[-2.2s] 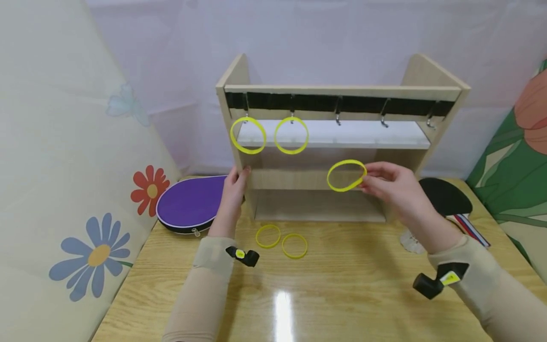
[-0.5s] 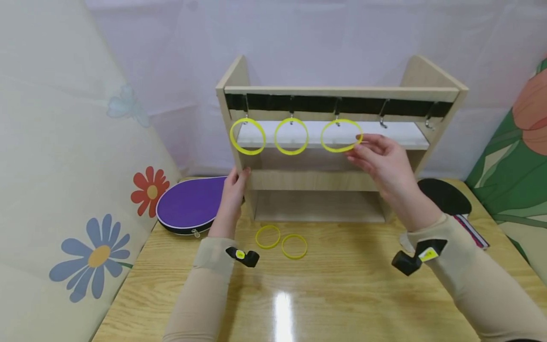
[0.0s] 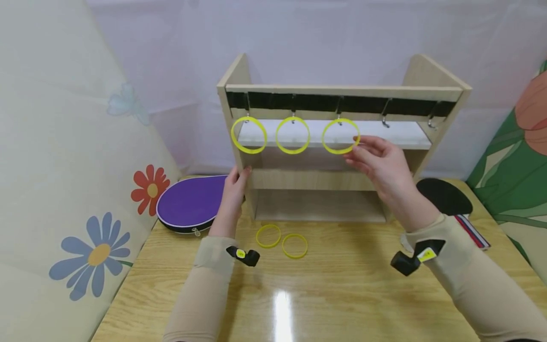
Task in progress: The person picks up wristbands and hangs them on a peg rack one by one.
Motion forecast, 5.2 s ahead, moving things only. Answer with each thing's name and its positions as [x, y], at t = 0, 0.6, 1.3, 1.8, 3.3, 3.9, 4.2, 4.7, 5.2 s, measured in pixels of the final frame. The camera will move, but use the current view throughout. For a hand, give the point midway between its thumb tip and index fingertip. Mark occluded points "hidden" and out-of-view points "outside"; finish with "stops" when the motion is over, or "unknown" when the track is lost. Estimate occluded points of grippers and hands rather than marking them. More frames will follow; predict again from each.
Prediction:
yellow silicone wristband: [295, 246] [295, 246] [295, 246] [295, 246] [295, 246] [294, 246] [295, 250] [297, 251] [310, 245]
right hand: [333, 143] [327, 160] [310, 198] [303, 217] [289, 240] [288, 241] [290, 242] [292, 242] [305, 237]

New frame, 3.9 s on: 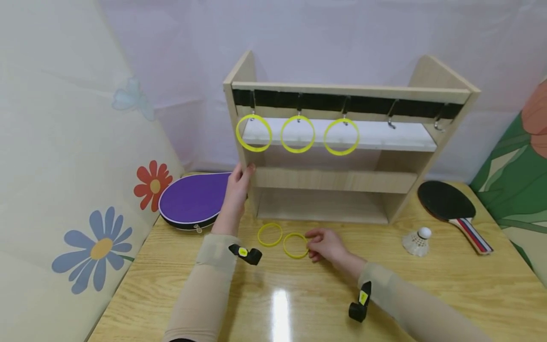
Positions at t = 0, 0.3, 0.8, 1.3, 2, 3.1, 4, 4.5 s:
yellow silicone wristband: [296, 245] [297, 249] [299, 250] [312, 244] [334, 224] [361, 200] [386, 169] [392, 153]
right hand: [289, 240] [292, 241] [293, 241] [306, 236] [327, 221] [353, 199] [377, 169] [384, 153]

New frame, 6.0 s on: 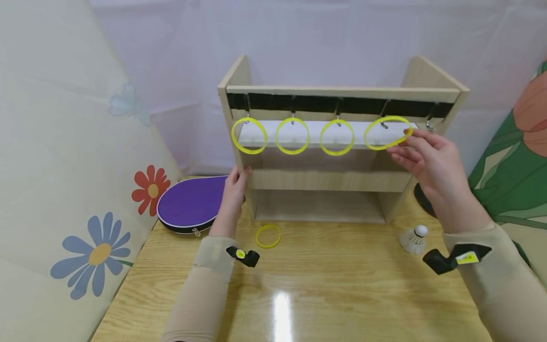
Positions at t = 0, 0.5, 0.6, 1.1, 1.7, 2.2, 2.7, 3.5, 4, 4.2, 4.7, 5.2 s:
yellow silicone wristband: [388, 133] [384, 138] [382, 138] stops
right hand: [382, 135] [374, 139] [372, 141] [367, 144] [344, 176] [321, 198] unknown

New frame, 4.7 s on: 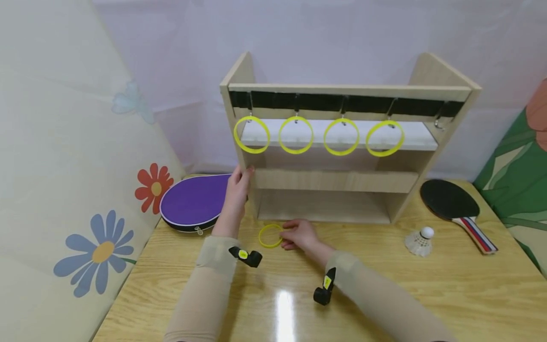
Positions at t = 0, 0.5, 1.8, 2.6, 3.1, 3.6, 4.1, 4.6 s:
yellow silicone wristband: [271, 236] [272, 236] [297, 238] [335, 220] [359, 206] [381, 186] [399, 168] [428, 149]
right hand: [264, 229] [265, 231] [291, 230] [330, 214] [354, 200] [377, 180] [396, 161] [424, 138]

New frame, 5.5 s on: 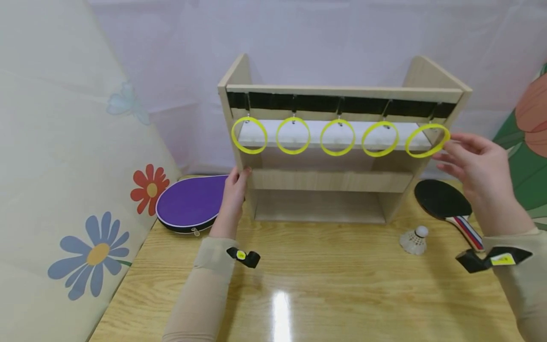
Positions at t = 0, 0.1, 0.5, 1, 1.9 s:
right hand: [423, 138] [422, 140] [418, 143] [417, 145] [389, 178]

